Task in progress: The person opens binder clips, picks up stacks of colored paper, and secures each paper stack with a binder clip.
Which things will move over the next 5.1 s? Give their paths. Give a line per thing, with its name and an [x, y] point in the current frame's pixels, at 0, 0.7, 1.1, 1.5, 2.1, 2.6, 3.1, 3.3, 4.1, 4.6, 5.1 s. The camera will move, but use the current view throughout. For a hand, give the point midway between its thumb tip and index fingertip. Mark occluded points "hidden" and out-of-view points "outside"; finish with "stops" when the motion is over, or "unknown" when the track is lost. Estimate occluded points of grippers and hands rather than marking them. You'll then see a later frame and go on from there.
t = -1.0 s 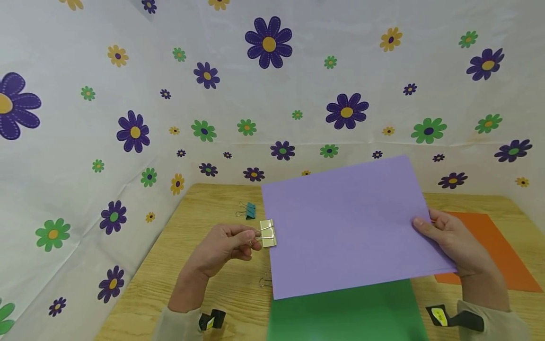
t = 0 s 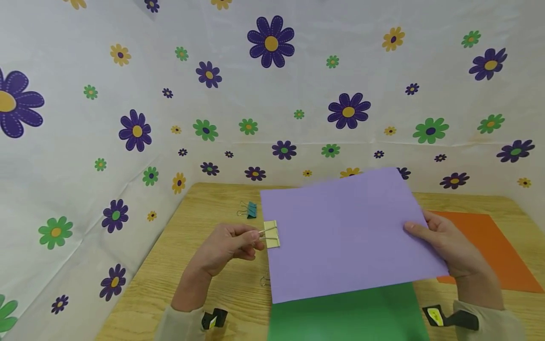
purple paper stack: [347, 236] [349, 231] [349, 230] [349, 230] [344, 226] [344, 228] [341, 226] [341, 226] [341, 225] [343, 217] [340, 210]
pale yellow binder clip: [271, 234] [272, 235] [271, 234] [271, 234] [269, 229] [268, 230] [267, 227] [267, 226] [267, 220] [274, 210] [274, 203]
left hand: [254, 232] [253, 232] [254, 232] [255, 232] [251, 225] [250, 225] [249, 223] [249, 222] [249, 218] [252, 210] [254, 200]
right hand: [385, 215] [386, 212] [386, 209] [387, 209] [384, 213] [384, 216] [382, 216] [382, 216] [383, 217] [383, 212] [376, 204]

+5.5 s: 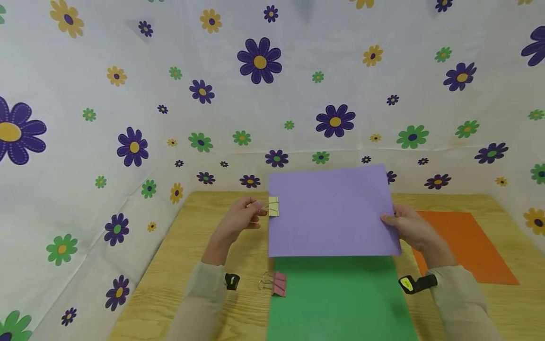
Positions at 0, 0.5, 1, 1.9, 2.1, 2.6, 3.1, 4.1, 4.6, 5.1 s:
pale yellow binder clip: [273, 207] [277, 199] [279, 201] [283, 203] [283, 204] [285, 206] [286, 208] [286, 211] stops
left hand: [255, 203] [258, 196] [263, 195] [266, 198] [267, 199] [270, 203] stops
right hand: [364, 208] [363, 202] [364, 205] [363, 211] [362, 212] [362, 215] [362, 217] stops

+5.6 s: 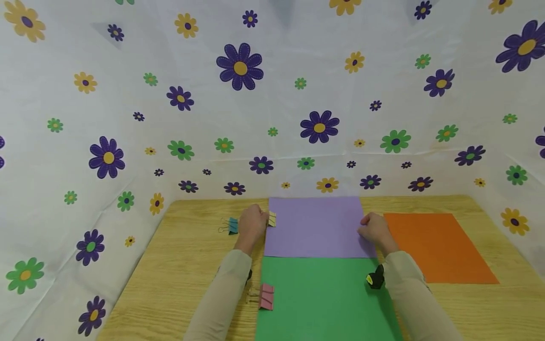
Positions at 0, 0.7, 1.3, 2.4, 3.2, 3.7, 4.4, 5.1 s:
left hand: [256, 213] [254, 211] [253, 214] [251, 226] [240, 227] [235, 226] [231, 225] [229, 224]
right hand: [348, 224] [348, 222] [350, 221] [353, 232] [359, 226] [360, 224] [363, 223] [371, 220]

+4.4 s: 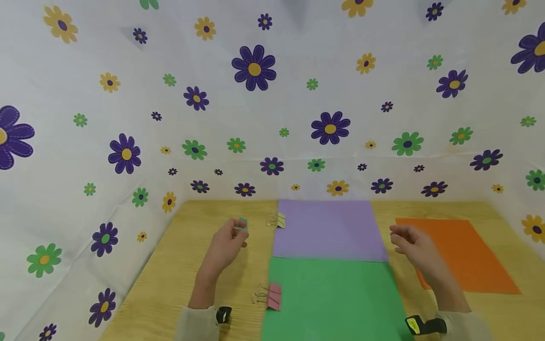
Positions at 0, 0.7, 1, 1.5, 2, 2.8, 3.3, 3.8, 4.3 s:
right hand: [374, 225] [383, 222] [384, 221] [383, 221] [385, 221] [388, 223] [391, 223] [395, 224] [402, 224]

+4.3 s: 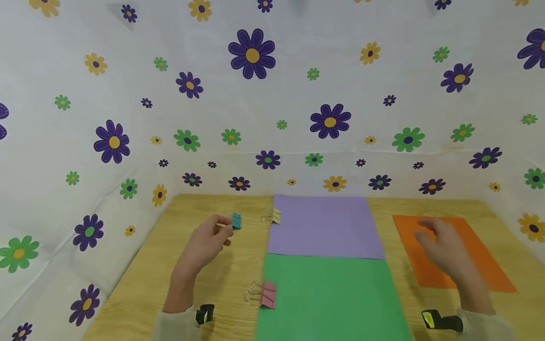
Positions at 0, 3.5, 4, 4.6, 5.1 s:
left hand: [227, 221] [229, 228] [230, 229] [229, 229] [218, 214]
right hand: [401, 222] [436, 251] stops

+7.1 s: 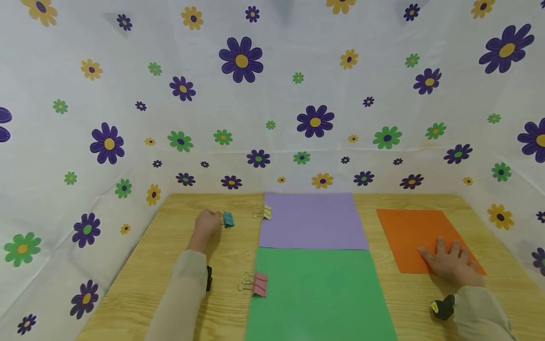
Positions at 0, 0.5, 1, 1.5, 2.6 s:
teal binder clip: [228, 219] [226, 220] [227, 215] [219, 204] [221, 204]
right hand: [411, 240] [411, 241] [412, 240] [413, 242] [423, 243]

